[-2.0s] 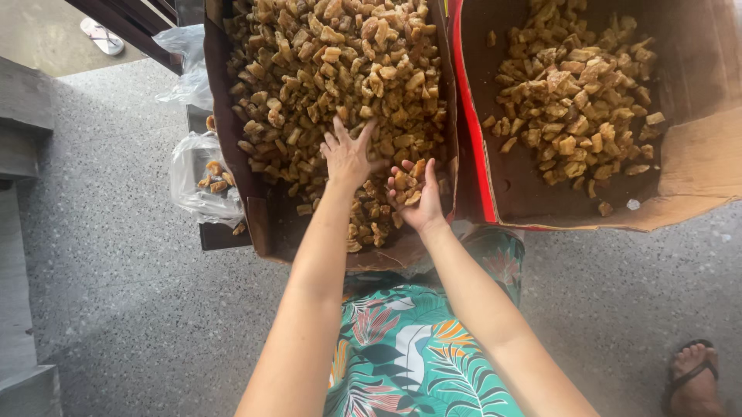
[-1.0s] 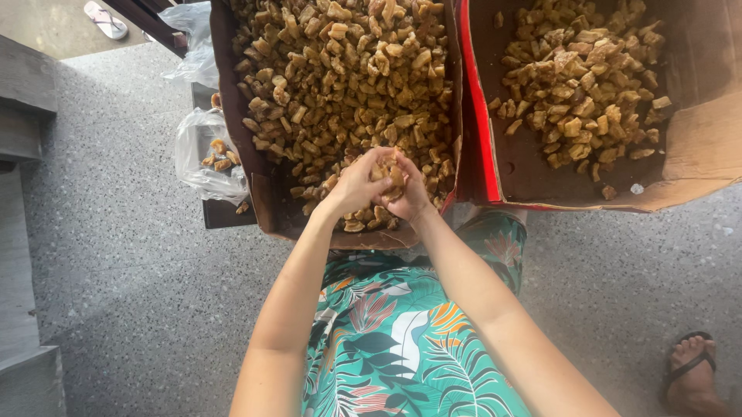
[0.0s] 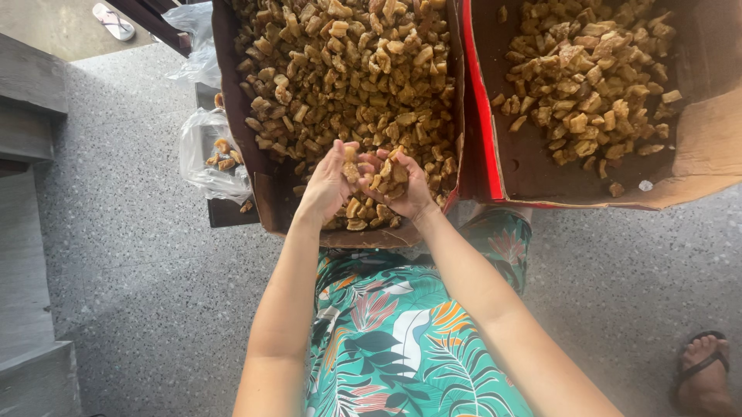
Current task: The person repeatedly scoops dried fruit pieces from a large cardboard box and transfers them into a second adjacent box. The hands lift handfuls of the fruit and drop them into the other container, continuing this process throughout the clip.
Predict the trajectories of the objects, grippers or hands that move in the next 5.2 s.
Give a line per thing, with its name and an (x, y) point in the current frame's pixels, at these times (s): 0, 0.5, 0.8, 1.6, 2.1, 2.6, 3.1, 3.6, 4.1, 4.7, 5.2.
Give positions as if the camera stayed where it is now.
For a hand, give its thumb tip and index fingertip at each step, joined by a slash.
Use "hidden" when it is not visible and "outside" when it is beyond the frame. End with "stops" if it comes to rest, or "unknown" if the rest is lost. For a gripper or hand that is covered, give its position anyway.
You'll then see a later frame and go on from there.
handful of golden dried fruit pieces: (385, 175) (390, 173) (393, 172) (386, 177) (387, 186) (388, 182) (397, 171) (530, 95) hidden hidden hidden
handful of golden dried fruit pieces: hidden hidden hidden hidden hidden hidden hidden hidden hidden (375, 199) (393, 166)
left hand: (336, 140)/(359, 143) (383, 172)/(386, 146) (364, 172)/(374, 141) (343, 163)/(353, 156) (371, 157)/(371, 159) (363, 154)/(369, 157) (357, 156)/(351, 141) (391, 230)/(356, 179) (397, 230)/(383, 188) (384, 207)/(375, 185) (358, 141)/(359, 133)
right hand: (401, 154)/(381, 153) (400, 150)/(381, 147) (407, 146)/(388, 142) (403, 148)/(386, 153) (385, 161)/(378, 165) (392, 155)/(372, 165) (415, 146)/(392, 145) (573, 68)/(540, 69) (548, 32)/(532, 38) (414, 146)/(404, 145) (419, 138)/(388, 139)

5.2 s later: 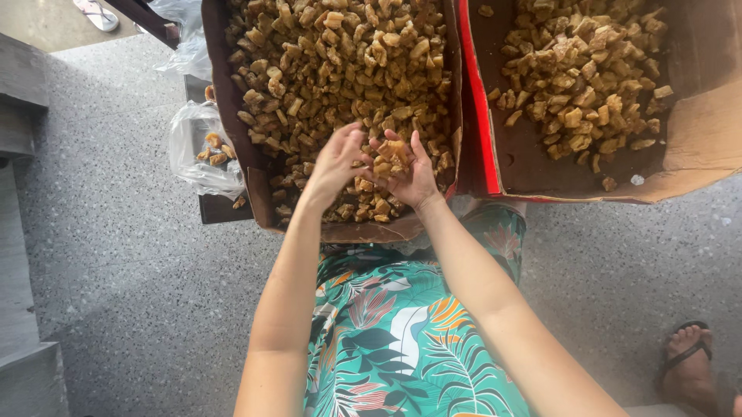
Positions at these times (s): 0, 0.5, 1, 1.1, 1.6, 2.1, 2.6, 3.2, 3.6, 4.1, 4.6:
handful of golden dried fruit pieces: (392, 160) (399, 162) (387, 158) (388, 157) (403, 162) (413, 154) (402, 155) (403, 154) (396, 157) (405, 157) (412, 154)
left hand: (357, 133)/(357, 125) (316, 182)/(270, 163) (334, 174)/(331, 170) (329, 168)/(332, 164) (385, 138)/(389, 124) (382, 186)/(367, 150) (346, 150)/(341, 141) (361, 124)/(372, 122) (353, 119)/(366, 122) (384, 135)/(382, 121) (352, 190)/(347, 176)
right hand: (418, 131)/(387, 131) (405, 140)/(393, 135) (411, 137)/(389, 130) (413, 135)/(389, 129) (428, 130)/(388, 131) (425, 131)/(410, 124) (422, 140)/(394, 121) (426, 133)/(396, 125) (427, 130)/(390, 125) (430, 128)/(393, 121) (436, 129)/(415, 121)

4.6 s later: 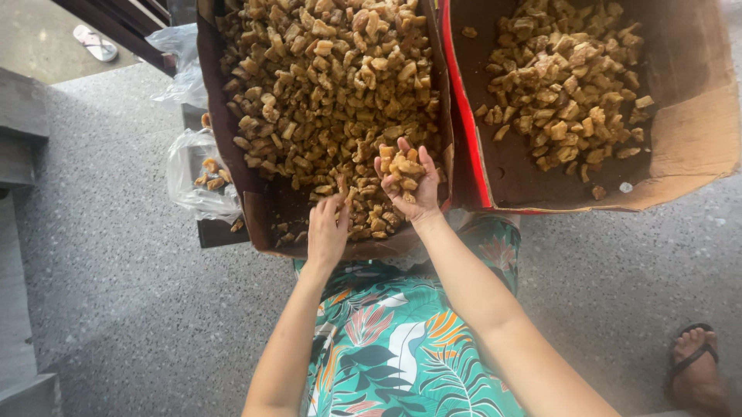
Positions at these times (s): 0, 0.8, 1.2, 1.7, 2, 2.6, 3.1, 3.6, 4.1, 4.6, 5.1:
handful of golden dried fruit pieces: hidden hidden hidden (365, 188) (361, 186) (385, 185) (385, 184) (368, 188) (369, 191) (379, 179) (390, 184)
left hand: (345, 208)/(340, 195) (355, 219)/(337, 196) (367, 231)/(338, 190) (343, 199)/(344, 187) (309, 175)/(335, 169) (373, 171)/(369, 163) (369, 183)/(362, 175) (369, 185)/(361, 183) (363, 187)/(368, 187) (364, 183)/(355, 171) (384, 184)/(384, 177)
right hand: (423, 146)/(403, 139) outside (372, 171)/(382, 128) (374, 178)/(368, 165) (407, 157)/(382, 153) (410, 155)/(373, 156) (400, 157)/(371, 155) (377, 174)/(369, 173) (381, 174)/(372, 176) (396, 163)/(377, 155) (413, 155)/(383, 160)

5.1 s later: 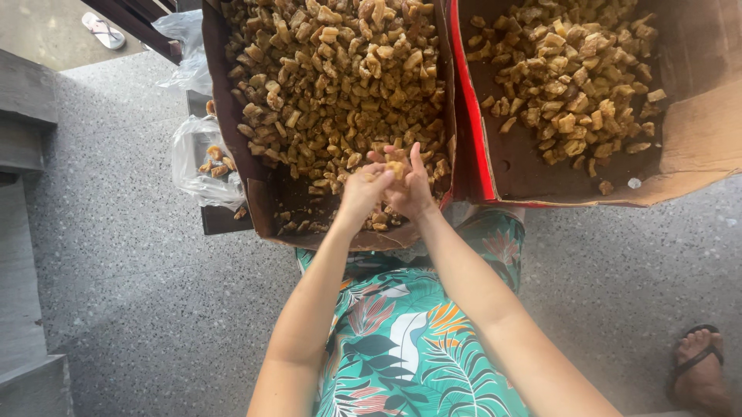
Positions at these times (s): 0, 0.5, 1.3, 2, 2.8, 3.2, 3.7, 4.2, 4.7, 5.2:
handful of golden dried fruit pieces: (394, 174) (376, 180) (371, 180) (386, 181) (387, 173) (399, 175) (567, 46) hidden hidden hidden
left hand: (389, 174)/(388, 167) (361, 169)/(366, 160) (329, 159)/(350, 158) (363, 151)/(368, 144) (364, 152)/(355, 153) (339, 168)/(344, 167) (377, 215)/(367, 193) (395, 206)/(376, 163) (392, 224)/(391, 201) (405, 180)/(400, 166)
right hand: (418, 145)/(388, 150) (394, 154)/(381, 161) (392, 160)/(377, 152) (410, 147)/(374, 148) (416, 146)/(377, 143) (422, 146)/(397, 143) (614, 16)/(588, 32) (428, 136)/(425, 138) (418, 160)/(411, 156) (425, 150)/(395, 149)

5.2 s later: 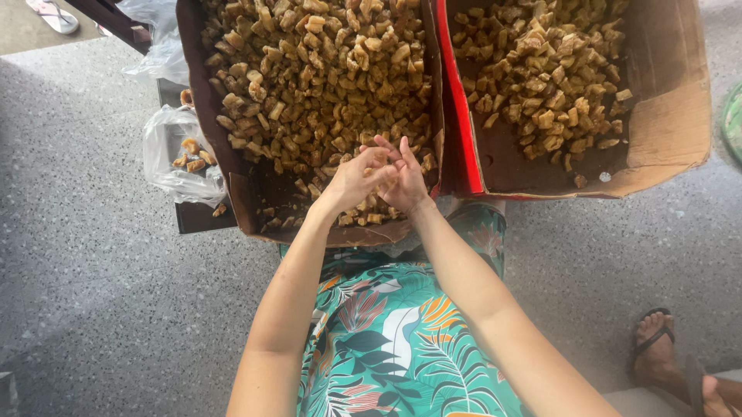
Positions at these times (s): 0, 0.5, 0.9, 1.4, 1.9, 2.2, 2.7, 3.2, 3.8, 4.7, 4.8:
handful of golden dried fruit pieces: (378, 173) (385, 168) (382, 167) (401, 158) (390, 164) (379, 167) (377, 173) (379, 168) (380, 166) (392, 153) (388, 153)
left hand: (389, 170)/(383, 157) (373, 137)/(379, 129) (349, 143)/(349, 129) (383, 218)/(373, 182) (321, 181)/(331, 175) (310, 153)/(324, 144) (362, 147)/(371, 144) (353, 137)/(360, 133) (366, 149)/(355, 134) (343, 202)/(342, 186) (337, 204)/(336, 188)
right hand: (407, 141)/(377, 140) (414, 136)/(373, 138) (420, 135)/(380, 134) (431, 132)/(404, 128) (420, 131)/(390, 131) (416, 135)/(380, 136) (398, 142)/(362, 145) (405, 139)/(369, 141) (395, 143)/(371, 137) (423, 129)/(400, 126) (419, 129)/(397, 127)

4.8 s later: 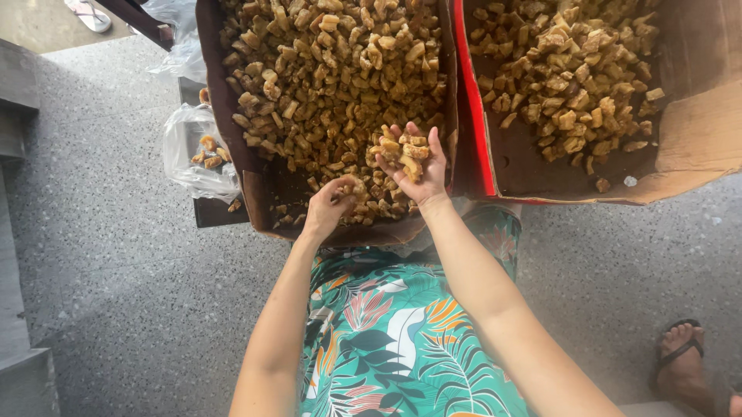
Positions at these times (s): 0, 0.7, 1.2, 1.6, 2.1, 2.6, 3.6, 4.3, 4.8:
handful of golden dried fruit pieces: (403, 152) (394, 161) (399, 170) (398, 164) (399, 157) (397, 163) (402, 165) hidden hidden
single golden dried fruit piece: hidden hidden hidden hidden (420, 176) (315, 164) (205, 154) stops
left hand: (350, 202)/(350, 186) (329, 152)/(340, 140) (383, 132)/(389, 117) (369, 123)/(372, 109) (415, 193)/(411, 174) (320, 179)/(309, 174) (384, 210)/(365, 161) (390, 220)/(375, 190) (378, 217)/(366, 193)
right hand: (436, 128)/(412, 125) (424, 134)/(391, 132) (419, 135)/(387, 137) (424, 135)/(392, 137) (432, 135)/(397, 134) (427, 135)/(397, 136) (416, 145)/(409, 137) (562, 35)/(584, 13) (389, 198)/(388, 160)

